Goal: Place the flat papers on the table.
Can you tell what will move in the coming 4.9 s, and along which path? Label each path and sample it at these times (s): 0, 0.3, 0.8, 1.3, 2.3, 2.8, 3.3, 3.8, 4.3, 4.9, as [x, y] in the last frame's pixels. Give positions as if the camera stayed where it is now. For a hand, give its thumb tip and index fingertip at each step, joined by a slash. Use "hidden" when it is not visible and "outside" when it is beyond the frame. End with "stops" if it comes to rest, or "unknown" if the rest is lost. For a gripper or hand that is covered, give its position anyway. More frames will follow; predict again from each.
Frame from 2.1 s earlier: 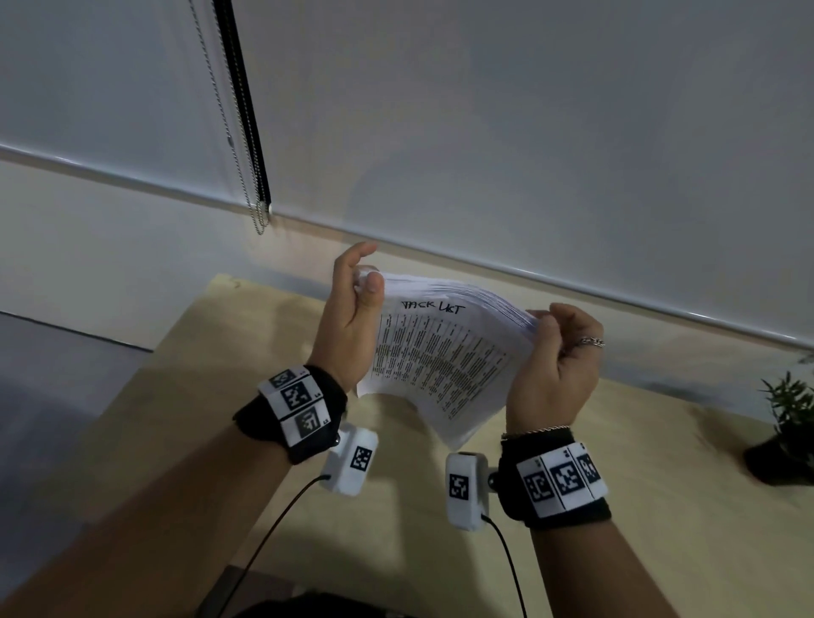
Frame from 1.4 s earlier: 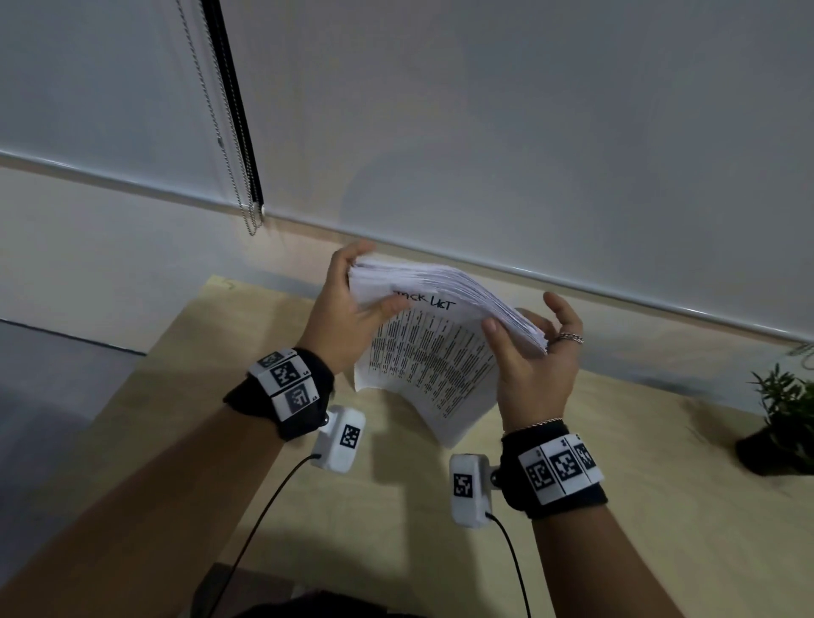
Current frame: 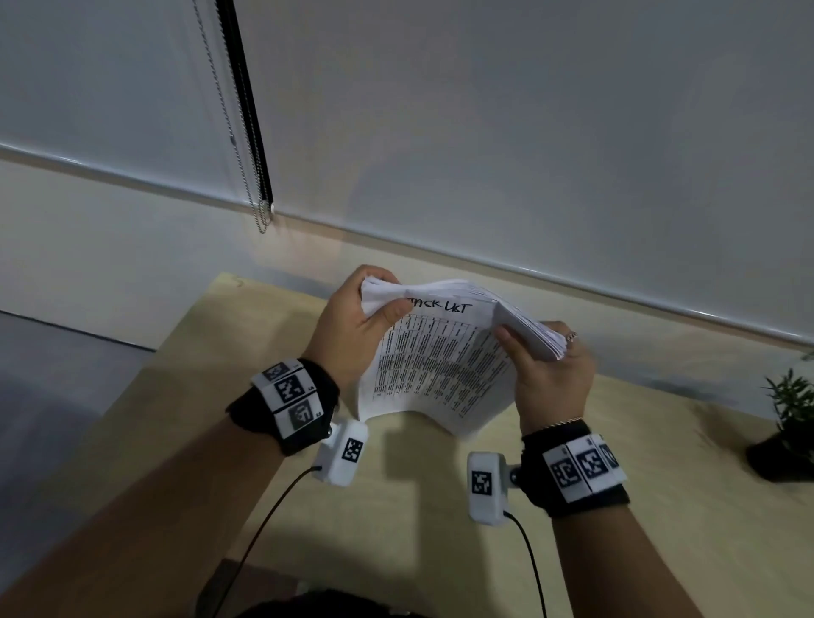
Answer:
stack of white printed papers: [445, 354] [440, 359] [442, 359] [443, 364] [428, 326] [425, 380] [426, 373] [421, 375] [419, 397] [447, 335]
left hand: [412, 301]/[396, 284] [411, 353]/[391, 303] [406, 334]/[400, 313] [412, 344]/[401, 316] [358, 286]/[352, 267] [355, 372]/[351, 358] [353, 343]/[355, 337] [359, 338]/[367, 328] [366, 369]/[363, 359] [409, 316]/[405, 309]
right hand: [497, 332]/[514, 327] [481, 355]/[520, 318] [491, 342]/[511, 329] [489, 333]/[508, 320] [509, 336]/[593, 314] [496, 397]/[511, 389] [513, 380]/[525, 373] [491, 388]/[508, 360] [501, 398]/[504, 392] [528, 332]/[631, 303]

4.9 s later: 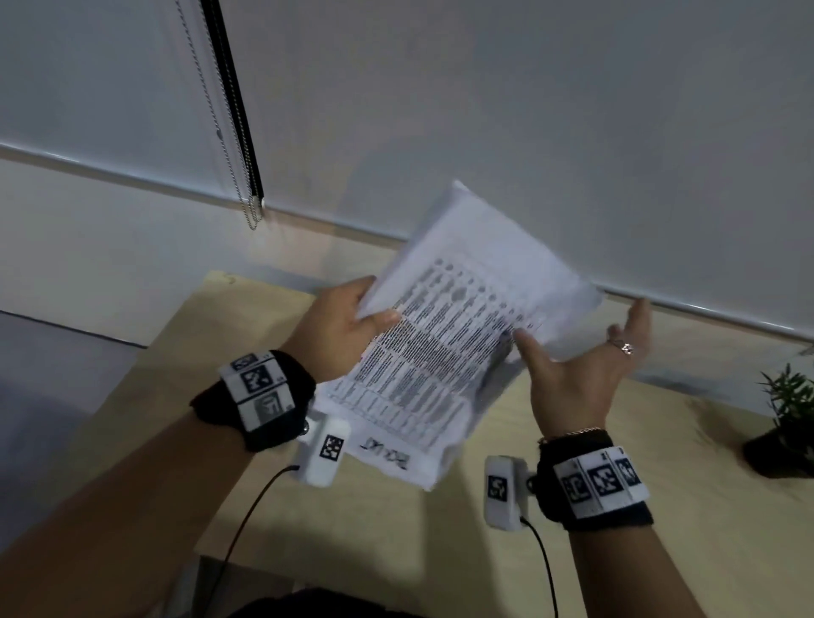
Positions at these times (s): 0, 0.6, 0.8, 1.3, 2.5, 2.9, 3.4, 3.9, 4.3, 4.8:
stack of white printed papers: [439, 334] [442, 360] [442, 365] [440, 359] [434, 343] [432, 370] [429, 379] [400, 437] [400, 435] [437, 360]
left hand: [400, 314]/[396, 307] [401, 361]/[381, 329] [393, 331]/[366, 304] [398, 299]/[376, 265] [351, 308]/[345, 290] [359, 363]/[346, 345] [339, 375]/[334, 366] [336, 392]/[330, 383] [320, 414]/[317, 411] [331, 368]/[318, 355]
right hand: [520, 330]/[626, 300] [467, 379]/[480, 369] [479, 362]/[501, 346] [492, 340]/[523, 322] [509, 358]/[532, 356] [494, 404]/[506, 394] [498, 420]/[503, 412] [488, 441]/[503, 424] [498, 452]/[491, 447] [514, 419]/[508, 420]

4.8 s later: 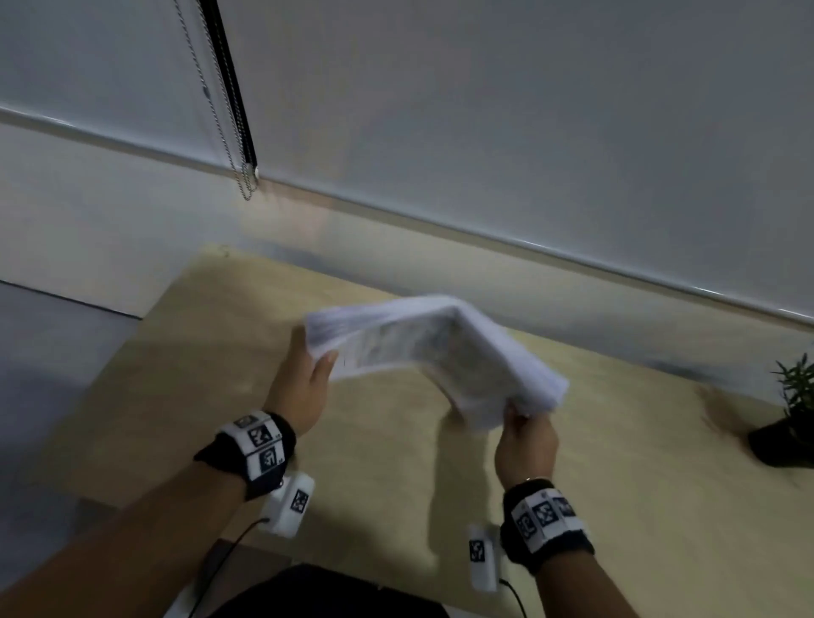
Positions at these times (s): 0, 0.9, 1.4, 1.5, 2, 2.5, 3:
stack of white printed papers: [439, 342] [400, 394] [394, 380] [391, 386] [381, 403] [380, 407] [342, 372]
left hand: [328, 348]/[315, 334] [355, 354]/[323, 285] [353, 332]/[355, 322] [347, 340]/[348, 325] [329, 382]/[328, 357] [323, 393]/[317, 362] [270, 362]/[284, 345]
right hand: [517, 404]/[510, 405] [494, 351]/[481, 347] [440, 376]/[446, 386] [441, 382]/[443, 382] [440, 422]/[453, 395] [434, 429]/[449, 400] [402, 391]/[411, 365]

